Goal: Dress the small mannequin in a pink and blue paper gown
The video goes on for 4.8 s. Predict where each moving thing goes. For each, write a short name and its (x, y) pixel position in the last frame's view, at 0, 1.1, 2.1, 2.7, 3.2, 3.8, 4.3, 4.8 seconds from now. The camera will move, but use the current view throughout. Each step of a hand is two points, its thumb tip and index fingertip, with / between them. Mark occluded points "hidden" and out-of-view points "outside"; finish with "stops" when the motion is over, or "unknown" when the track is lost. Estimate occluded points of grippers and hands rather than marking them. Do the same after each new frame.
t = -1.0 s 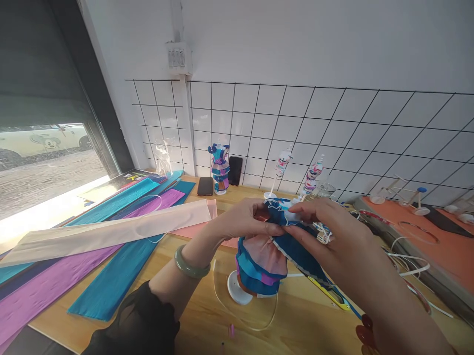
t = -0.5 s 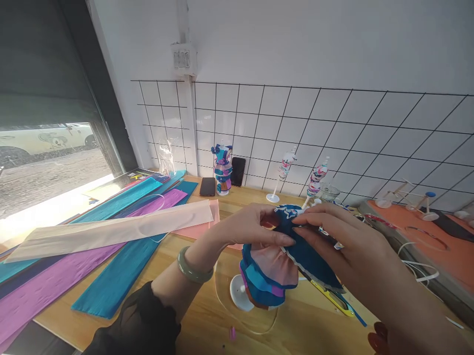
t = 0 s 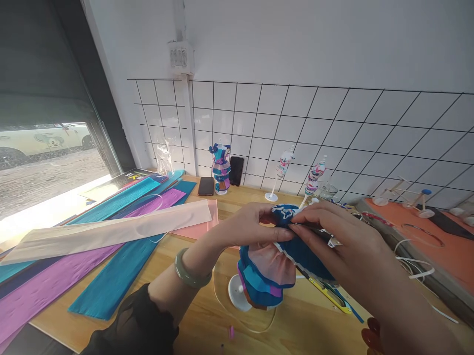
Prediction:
small mannequin in pink and blue tiered gown: (266, 264) (259, 256) (259, 259) (261, 256) (266, 259) (264, 257) stops
dark blue paper piece with white edging: (305, 248) (300, 243) (300, 242) (302, 245) (305, 245) (302, 243) (299, 243) (295, 241)
left hand: (298, 239)/(295, 229) (284, 217)/(282, 221) (279, 230)/(284, 226) (288, 234)/(285, 225) (289, 229)/(288, 222) (286, 227)/(287, 219) (284, 228)/(288, 220) (289, 220)/(289, 219)
right hand: (300, 226)/(293, 228) (288, 230)/(286, 240) (288, 228)/(287, 231) (297, 229)/(290, 217) (294, 219)/(291, 227) (296, 216)/(295, 222) (291, 237)/(292, 251) (289, 237)/(290, 253)

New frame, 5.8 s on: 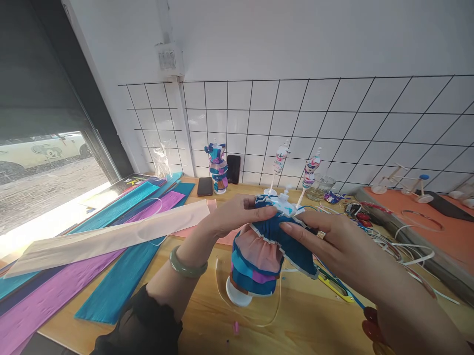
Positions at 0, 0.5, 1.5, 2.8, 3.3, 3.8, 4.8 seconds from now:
left hand: (281, 211)/(278, 217) (279, 201)/(274, 220) (269, 207)/(261, 226) (285, 236)/(283, 224) (281, 227)/(282, 218) (278, 222)/(273, 209) (282, 213)/(267, 212)
right hand: (283, 223)/(306, 249) (282, 216)/(306, 247) (282, 215)/(313, 248) (283, 216)/(313, 247) (281, 217)/(309, 246) (281, 217)/(306, 243) (287, 214)/(293, 233)

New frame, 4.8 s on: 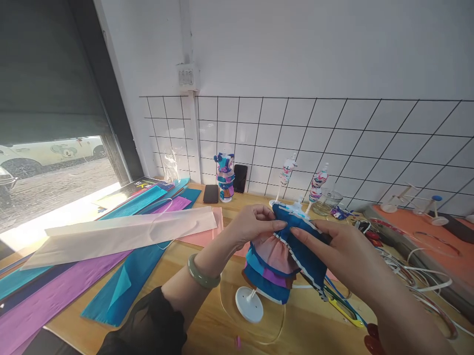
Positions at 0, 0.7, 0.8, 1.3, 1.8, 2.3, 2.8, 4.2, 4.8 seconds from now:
dark blue paper piece with white edging: (302, 245) (302, 243) (302, 244) (302, 243) (304, 245) (305, 246) (307, 250) (307, 249) (310, 256)
left hand: (290, 225)/(274, 223) (291, 227)/(276, 223) (291, 228)/(276, 222) (291, 228)/(274, 223) (296, 233)/(275, 225) (293, 231)/(274, 225) (296, 234)/(276, 227) (292, 231)/(273, 224) (303, 242)/(280, 229)
right hand: (295, 226)/(300, 246) (296, 236)/(300, 253) (297, 236)/(302, 254) (296, 237)/(305, 257) (300, 238)/(305, 252) (299, 238)/(305, 247) (299, 234)/(303, 243) (300, 242)/(305, 257) (305, 243)/(308, 246)

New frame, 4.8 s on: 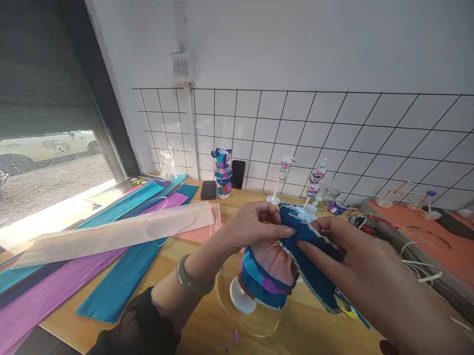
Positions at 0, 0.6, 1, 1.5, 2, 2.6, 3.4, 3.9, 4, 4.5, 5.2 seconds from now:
small mannequin in pink and blue tiered gown: (269, 268) (273, 272) (271, 268) (274, 266) (274, 267) (273, 262) (274, 270) (269, 270) (263, 263) (260, 247) (254, 226)
dark blue paper piece with white edging: (308, 252) (310, 257) (310, 256) (310, 256) (311, 256) (311, 253) (315, 260) (313, 260) (306, 255) (301, 234) (272, 196)
left hand: (302, 239)/(278, 226) (303, 248)/(288, 231) (298, 244)/(281, 232) (294, 240)/(269, 226) (295, 243)/(278, 231) (300, 243)/(289, 229) (296, 238)/(285, 230) (290, 237)/(277, 226) (283, 229)/(271, 220) (273, 213)/(263, 209) (261, 195)/(249, 194)
right hand: (304, 240)/(306, 242) (302, 237)/(305, 236) (299, 238)/(301, 235) (299, 235)/(300, 233) (301, 236)/(303, 237) (302, 234)/(303, 233) (303, 233)/(290, 224) (313, 220)/(293, 210) (312, 222)/(295, 207) (307, 223)/(301, 202) (308, 194)/(282, 198)

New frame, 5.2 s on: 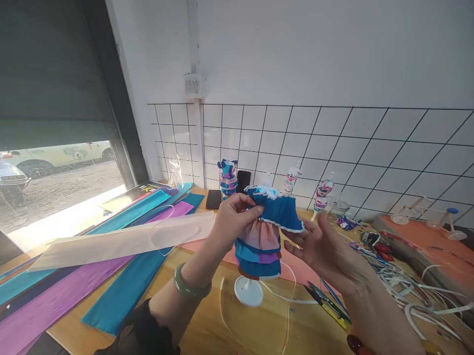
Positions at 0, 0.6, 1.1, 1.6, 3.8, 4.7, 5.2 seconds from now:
small mannequin in pink and blue tiered gown: (259, 240) (272, 250) (274, 251) (261, 261) (276, 271) (278, 279) (278, 280)
dark blue paper piece with white edging: (278, 210) (287, 215) (292, 215) (290, 229) (308, 254) (314, 259) (316, 259)
left hand: (266, 208)/(255, 207) (278, 218)/(268, 217) (277, 215)/(266, 215) (277, 224)/(266, 220) (290, 239)/(296, 242) (297, 252)/(299, 246) (300, 255)/(301, 252)
right hand: (314, 209)/(287, 212) (290, 220)/(316, 201) (306, 215)/(322, 200) (305, 230)/(303, 210) (304, 251)/(319, 271) (313, 253)/(319, 257) (317, 242)/(323, 256)

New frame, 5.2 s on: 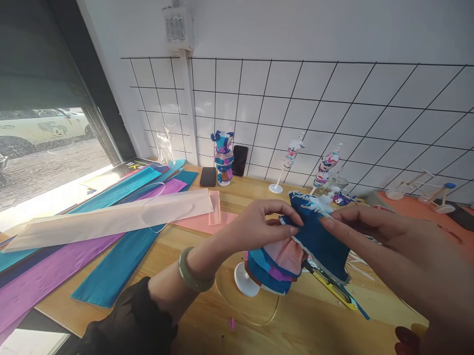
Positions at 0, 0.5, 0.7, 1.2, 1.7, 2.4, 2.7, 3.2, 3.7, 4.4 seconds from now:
left hand: (300, 231)/(301, 229) (312, 244)/(297, 229) (305, 239)/(296, 232) (302, 236)/(295, 234) (303, 236)/(307, 236) (294, 227)/(298, 222) (296, 228)/(301, 227) (308, 239)/(299, 228) stops
right hand: (323, 218)/(325, 232) (321, 219)/(325, 233) (316, 221)/(323, 229) (318, 217)/(325, 226) (318, 214)/(321, 225) (322, 214)/(317, 218) (314, 226)/(318, 243) (314, 223)/(317, 244) unknown

